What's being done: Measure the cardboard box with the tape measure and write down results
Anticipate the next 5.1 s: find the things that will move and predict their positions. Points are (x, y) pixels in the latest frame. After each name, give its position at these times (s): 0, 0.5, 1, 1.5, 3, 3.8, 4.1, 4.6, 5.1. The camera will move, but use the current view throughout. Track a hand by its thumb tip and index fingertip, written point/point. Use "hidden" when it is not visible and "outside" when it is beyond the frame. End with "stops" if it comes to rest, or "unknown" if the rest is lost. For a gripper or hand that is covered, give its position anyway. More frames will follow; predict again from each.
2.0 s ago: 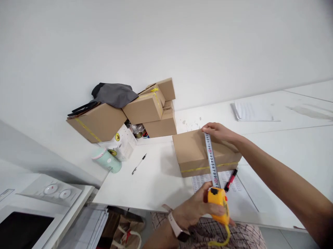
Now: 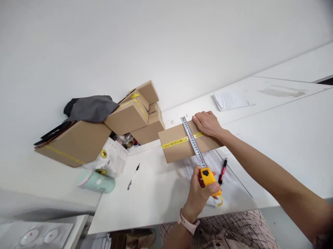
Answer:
yellow tape measure: (209, 181) (215, 185) (207, 167) (209, 176) (215, 208) (209, 204) (175, 154) (178, 141) (178, 141)
red and black pen: (223, 172) (223, 172) (223, 172) (223, 172) (247, 169) (265, 189) (243, 186) (231, 193) (221, 193)
left hand: (222, 185)/(209, 174) (231, 195)/(216, 181) (220, 171)/(207, 160) (223, 188)/(206, 166) (228, 225)/(212, 192) (222, 217)/(187, 180) (185, 161)/(166, 144) (189, 165)/(186, 155) (217, 216)/(212, 201)
right hand: (194, 117)/(195, 123) (186, 119)/(193, 123) (187, 119)/(194, 123) (189, 118)/(195, 124) (250, 173)/(256, 169) (267, 190)/(256, 176) (244, 176)/(228, 171) (218, 184)/(216, 179) (204, 188)/(211, 195)

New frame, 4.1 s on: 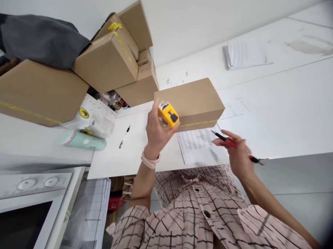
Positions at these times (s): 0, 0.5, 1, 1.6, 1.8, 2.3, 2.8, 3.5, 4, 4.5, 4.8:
yellow tape measure: (169, 115) (173, 102) stops
red and black pen: (236, 147) (217, 152) (207, 151) stops
left hand: (180, 123)/(159, 101) (182, 128)/(180, 117) (199, 168)/(197, 158) stops
right hand: (239, 138)/(222, 134) (207, 145)/(206, 141) (192, 148)/(198, 153) (193, 149)/(199, 154) stops

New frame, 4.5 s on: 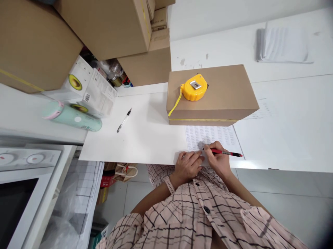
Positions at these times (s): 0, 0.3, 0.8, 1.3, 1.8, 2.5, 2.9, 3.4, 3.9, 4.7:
yellow tape measure: (195, 88) (195, 88) (195, 88) (195, 88) (198, 87) (187, 155) (140, 88) (152, 85) (155, 91) (209, 133)
red and black pen: (224, 152) (222, 153) (234, 155) (232, 141) stops
left hand: (204, 165)/(203, 157) (204, 166)/(203, 157) (205, 166)/(203, 157) (206, 152)/(206, 143) (204, 96)/(200, 78) (188, 163)/(182, 138) (139, 82)/(136, 80) (150, 78)/(151, 81) (157, 88)/(156, 85) (224, 128)/(222, 127)
right hand: (205, 146)/(209, 152) (204, 146)/(209, 153) (215, 143)/(218, 148) (246, 143)/(239, 132) (246, 141)/(242, 134) (231, 152)/(223, 151) (264, 72)/(270, 74) (241, 78)/(237, 85) (256, 64)/(253, 73) (202, 65)/(202, 74)

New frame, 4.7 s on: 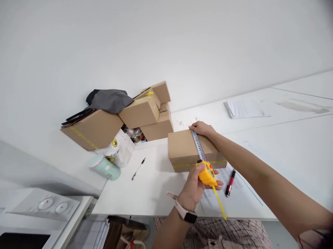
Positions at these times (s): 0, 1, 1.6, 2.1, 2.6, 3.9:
yellow tape measure: (207, 174) (166, 161) (215, 191) (221, 192) (216, 176) (224, 217)
cardboard box with yellow tape stripe: (196, 150) (203, 148) (199, 143) (198, 144) (198, 145) (198, 150)
left hand: (203, 164)/(210, 166) (170, 157)/(168, 152) (223, 190)/(215, 181) (232, 195)/(221, 182) (224, 172)/(214, 163) (239, 244)/(224, 198)
right hand: (190, 128)/(192, 132) (217, 127)/(217, 129) (209, 123)/(200, 118) (210, 126)/(198, 124) (211, 126)/(199, 124) (255, 185)/(245, 193)

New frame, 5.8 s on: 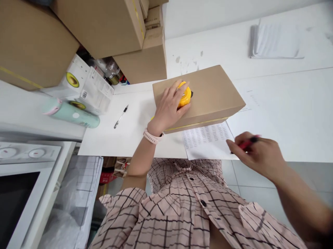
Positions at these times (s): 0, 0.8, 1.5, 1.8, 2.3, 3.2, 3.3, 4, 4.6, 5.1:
red and black pen: (246, 144) (224, 149) (221, 149) (220, 149) (220, 148) (221, 148) (221, 147) (221, 147) (221, 146) (229, 146)
left hand: (191, 105)/(189, 85) (203, 163)/(202, 148) (202, 161)/(200, 149) stops
right hand: (228, 140)/(233, 146) (203, 142)/(207, 145) (201, 143)/(207, 149) (200, 143)/(207, 149) (201, 143)/(207, 150) (203, 143)/(208, 149) (203, 143)/(208, 149) (203, 143)/(209, 149) (203, 142)/(209, 148) (210, 140)/(213, 145)

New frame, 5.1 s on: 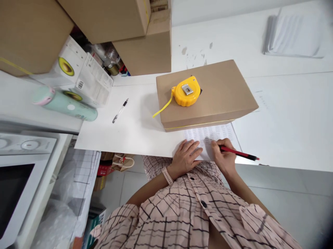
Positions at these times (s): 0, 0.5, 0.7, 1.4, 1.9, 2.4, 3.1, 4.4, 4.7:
yellow tape measure: (187, 92) (187, 92) (187, 92) (206, 138) (132, 94) (145, 95) (162, 128) (157, 143) (152, 125)
cardboard box with yellow tape stripe: (205, 95) (205, 95) (205, 95) (205, 95) (205, 95) (205, 95) (205, 95) (205, 95) (209, 103)
red and black pen: (237, 152) (234, 142) stops
left hand: (203, 162)/(201, 150) (201, 164)/(199, 153) (196, 138)/(197, 127) (219, 155)/(211, 113) (126, 89)/(124, 82) (139, 89)/(141, 85) (167, 138)/(162, 116) (167, 151)/(155, 130) (158, 131)/(151, 111)
right hand: (213, 142)/(216, 147) (243, 135)/(240, 121) (242, 133)/(240, 122) (262, 132)/(236, 124) (274, 63)/(274, 64) (240, 75)/(234, 84) (252, 63)/(244, 76) (273, 75)/(255, 75) (259, 77)/(250, 70)

